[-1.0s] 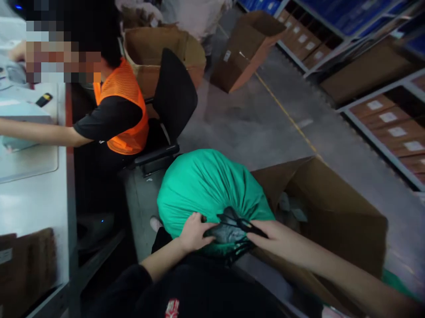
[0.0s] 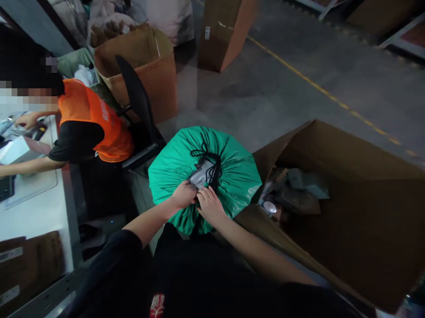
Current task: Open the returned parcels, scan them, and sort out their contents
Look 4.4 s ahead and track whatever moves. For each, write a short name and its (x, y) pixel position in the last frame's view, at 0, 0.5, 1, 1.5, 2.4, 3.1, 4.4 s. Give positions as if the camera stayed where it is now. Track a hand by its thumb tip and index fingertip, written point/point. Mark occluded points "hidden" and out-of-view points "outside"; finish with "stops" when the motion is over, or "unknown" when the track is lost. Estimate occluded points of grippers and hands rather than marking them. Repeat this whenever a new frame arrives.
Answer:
full green drawstring sack: (203, 177) (190, 186) (152, 244) (102, 288) (111, 301) (114, 292) outside
left hand: (195, 201)/(192, 196) (185, 223)/(180, 216) outside outside outside (94, 295)/(85, 282) outside
right hand: (196, 209)/(195, 196) (187, 221)/(191, 215) (169, 308)/(170, 304) outside outside (128, 287)/(129, 264) outside

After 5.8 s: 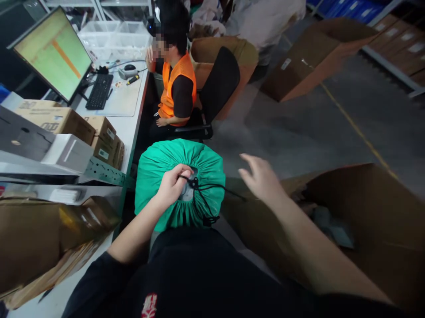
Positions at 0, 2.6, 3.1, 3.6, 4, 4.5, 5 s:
full green drawstring sack: (181, 184) (190, 170) (188, 185) (182, 180) (181, 179) (179, 183) (182, 186)
right hand: (238, 170)/(237, 156) (188, 161)/(180, 161) (193, 164)/(189, 163) (181, 154)/(184, 152) (182, 153)/(186, 151) (182, 160)/(182, 157) unknown

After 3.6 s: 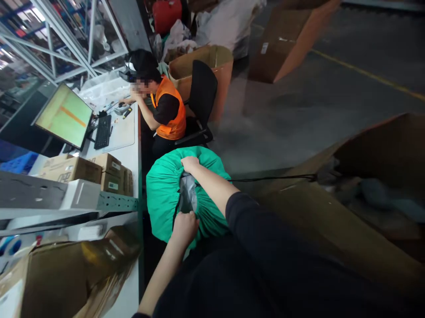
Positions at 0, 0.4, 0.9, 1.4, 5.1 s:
full green drawstring sack: (186, 193) (185, 192) (183, 197) (187, 199) (291, 222)
large open cardboard box of small packages: (352, 199) (352, 199) (352, 199) (352, 199) outside
left hand: (197, 220)/(192, 219) (197, 218)/(193, 220) (194, 226)/(191, 228) (183, 215)/(177, 219) outside

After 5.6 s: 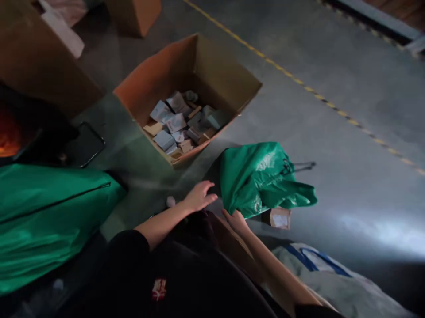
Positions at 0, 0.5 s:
left hand: (214, 199)/(212, 187) (173, 227)/(163, 209)

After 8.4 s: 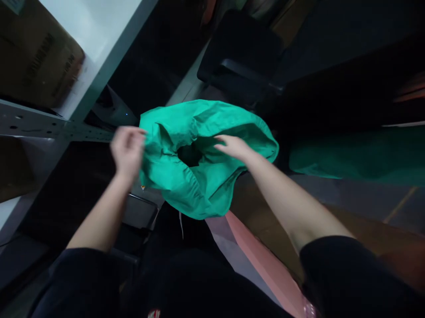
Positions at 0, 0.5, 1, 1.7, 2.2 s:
partly filled green drawstring sack: (206, 159) (170, 159) (182, 150) (184, 153) (186, 149)
left hand: (142, 131)/(145, 131) (150, 175)/(145, 172) (127, 128)/(130, 129) (160, 189)/(160, 189) (151, 134)/(139, 128)
right hand: (213, 146)/(212, 139) (197, 199)/(198, 198) (203, 143)/(206, 138) (181, 189)/(178, 189) (196, 129)/(200, 122)

